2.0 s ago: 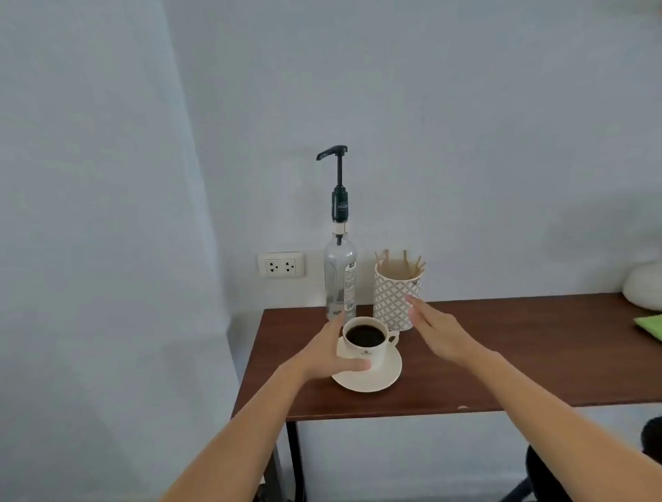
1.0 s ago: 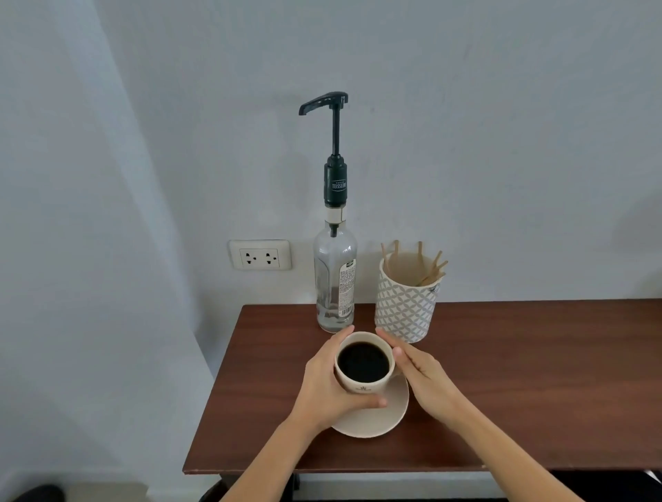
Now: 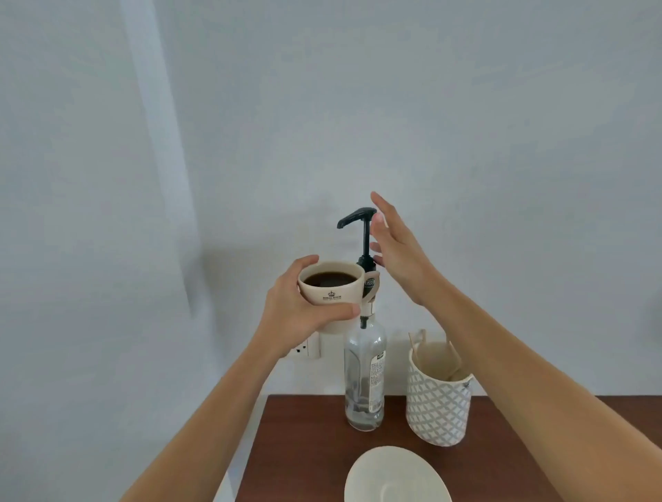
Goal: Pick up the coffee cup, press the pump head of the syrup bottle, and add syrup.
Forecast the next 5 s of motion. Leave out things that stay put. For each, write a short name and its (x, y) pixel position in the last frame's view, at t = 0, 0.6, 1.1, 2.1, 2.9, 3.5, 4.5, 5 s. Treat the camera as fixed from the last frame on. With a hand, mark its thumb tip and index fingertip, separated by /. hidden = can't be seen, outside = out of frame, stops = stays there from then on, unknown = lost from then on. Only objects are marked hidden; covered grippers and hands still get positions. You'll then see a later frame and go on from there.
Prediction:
white coffee cup: (332, 293) (331, 267) stops
left hand: (358, 313)/(322, 256) (357, 281)/(320, 231) (361, 283)/(320, 234) (358, 274)/(322, 230) stops
right hand: (376, 211)/(370, 191) (362, 202)/(346, 208) (363, 206)/(349, 217) (364, 212)/(352, 221) (363, 211)/(355, 223) (365, 216)/(356, 227) (365, 207)/(356, 221) (365, 209)/(357, 223)

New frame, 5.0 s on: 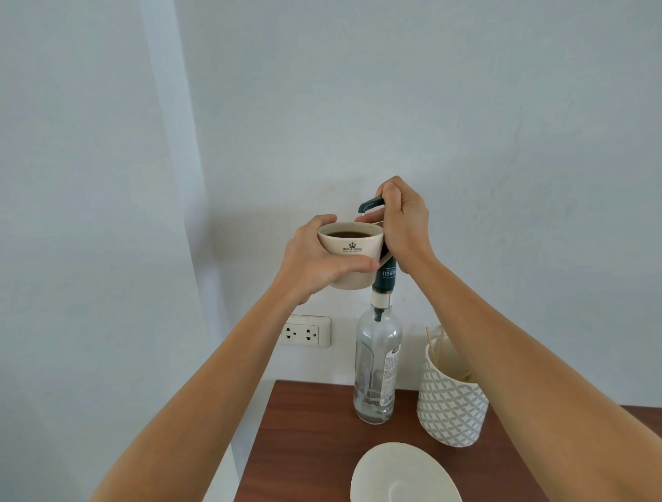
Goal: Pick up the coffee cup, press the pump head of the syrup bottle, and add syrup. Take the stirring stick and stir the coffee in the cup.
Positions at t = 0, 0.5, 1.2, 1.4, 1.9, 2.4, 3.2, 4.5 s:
white coffee cup: (352, 253) (351, 254) (351, 256) (351, 256) (351, 257) (350, 255) (359, 301) (412, 486)
left hand: (380, 263)/(338, 217) (379, 265)/(338, 218) (379, 266)/(340, 220) (378, 266)/(339, 220) (379, 268)/(339, 223) (379, 266)/(338, 222) (390, 322)/(348, 255) outside/(400, 434)
right hand: (390, 192)/(380, 207) (391, 197)/(380, 210) (392, 201)/(379, 210) (392, 200)/(378, 211) (391, 204)/(377, 213) (391, 191)/(381, 208) (405, 262)/(378, 274) (448, 467)/(425, 451)

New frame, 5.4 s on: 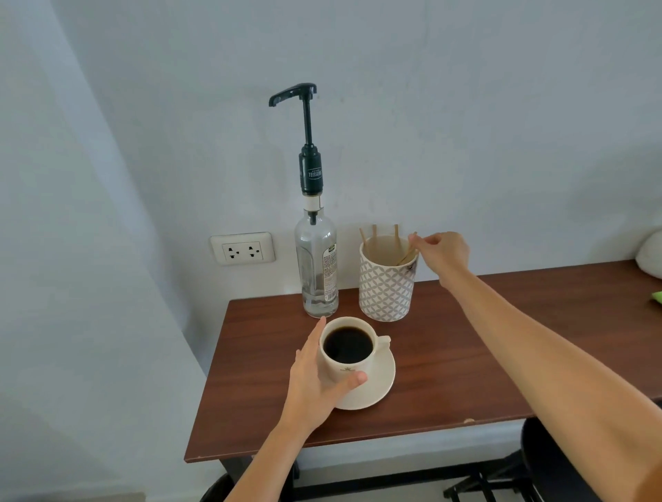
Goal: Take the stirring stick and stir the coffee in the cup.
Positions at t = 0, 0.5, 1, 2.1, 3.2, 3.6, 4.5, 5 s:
wooden stirring stick: (411, 249) (382, 235) (419, 215) (388, 327) (386, 314) (387, 312) (382, 323) (370, 322)
right hand: (413, 234)/(418, 250) (372, 236)/(378, 238) (422, 200)/(420, 210) (375, 327)/(375, 336) (377, 309)/(379, 321) (378, 306)/(380, 317) (373, 317)/(375, 333) (362, 316)/(365, 333)

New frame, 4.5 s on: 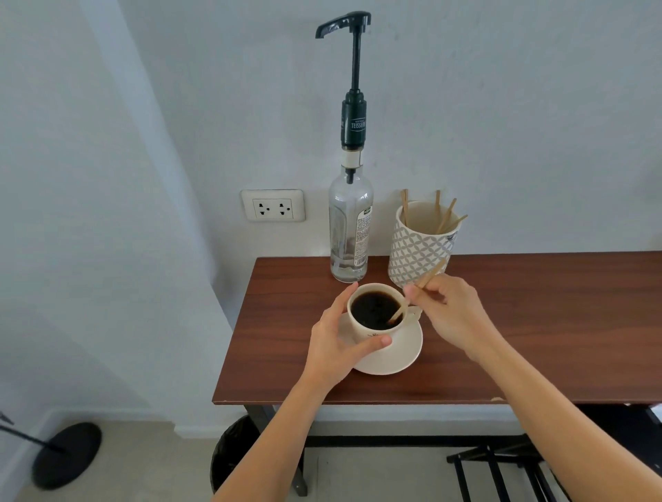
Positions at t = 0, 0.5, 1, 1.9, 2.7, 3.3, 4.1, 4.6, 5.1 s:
wooden stirring stick: (416, 293) (403, 290) (406, 277) (418, 278) (422, 279) (402, 279) (406, 272) (419, 277) (402, 286)
right hand: (407, 286)/(407, 302) (395, 284)/(397, 301) (399, 269)/(399, 283) (408, 272)/(408, 287) (411, 276)/(413, 292) (392, 276)/(393, 292) (398, 266)/(400, 282) (409, 273)/(411, 288) (392, 283)/(393, 298)

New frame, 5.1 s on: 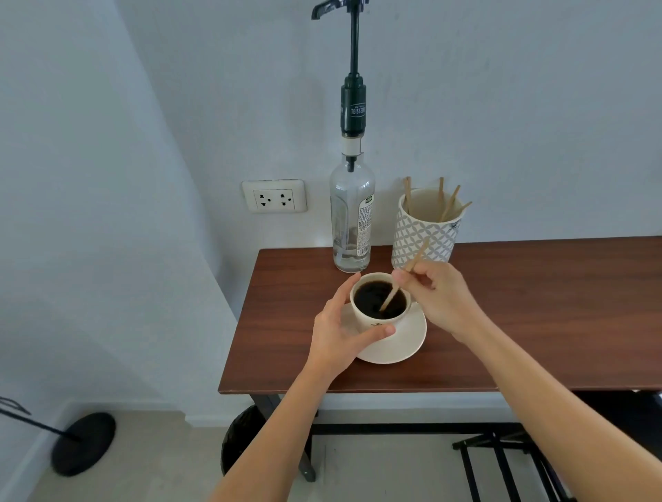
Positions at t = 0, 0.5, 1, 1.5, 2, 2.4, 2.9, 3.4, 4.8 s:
wooden stirring stick: (404, 275) (399, 273) (412, 263) (422, 265) (407, 278) (406, 277) (405, 269) (421, 266) (443, 249)
left hand: (398, 325)/(364, 274) (397, 326)/(368, 273) (398, 326)/(370, 274) (397, 326)/(368, 274) (398, 326)/(366, 273) (397, 326)/(368, 272) (397, 326)/(368, 273) (395, 327)/(367, 276) (376, 304)/(350, 273)
right hand: (394, 272)/(396, 288) (390, 270)/(393, 285) (403, 260)/(405, 273) (411, 261)/(412, 275) (397, 275)/(398, 289) (396, 273)/(398, 286) (397, 264)/(397, 279) (412, 260)/(412, 273) (441, 236)/(438, 260)

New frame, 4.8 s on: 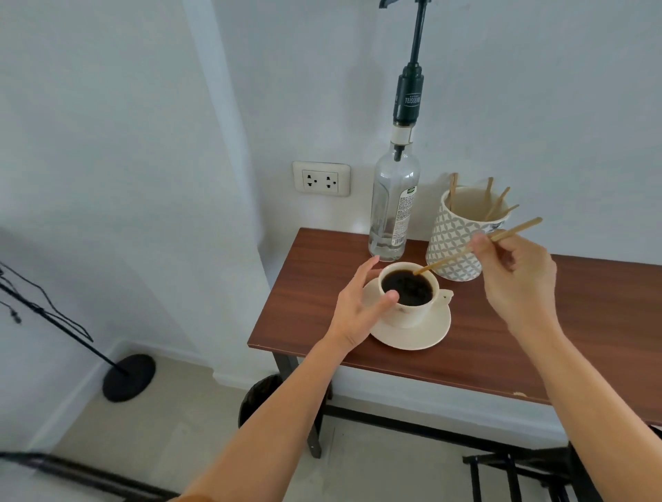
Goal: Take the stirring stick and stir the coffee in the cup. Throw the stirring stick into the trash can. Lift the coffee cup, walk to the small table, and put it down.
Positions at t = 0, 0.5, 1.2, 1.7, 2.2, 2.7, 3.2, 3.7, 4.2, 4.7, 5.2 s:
white coffee cup: (409, 295) (409, 295) (409, 295) (409, 295) (409, 295) (409, 295) (407, 315) (414, 341) (412, 362) (379, 399) outside
white saucer: (408, 319) (408, 319) (408, 319) (408, 319) (408, 319) (408, 319) (402, 341) (407, 367) (404, 388) (377, 422) outside
wooden stirring stick: (478, 245) (328, 244) (225, 349) hidden hidden hidden hidden hidden hidden hidden hidden
left hand: (401, 290)/(381, 259) (203, 243)/(201, 232) (211, 271)/(207, 250) (200, 263)/(196, 241) (280, 265)/(289, 236) (378, 314)/(374, 287) (376, 335)/(373, 306) (381, 363)/(380, 327) (367, 398)/(364, 359) (343, 456)/(325, 390) outside
right hand: (478, 231)/(471, 256) (336, 229)/(319, 248) (233, 339)/(230, 348) (218, 302)/(229, 300) (313, 268)/(318, 261) (435, 322)/(447, 310) (425, 357)/(444, 338) (426, 386)/(455, 355) (416, 419)/(439, 368) (399, 457)/(410, 377) outside

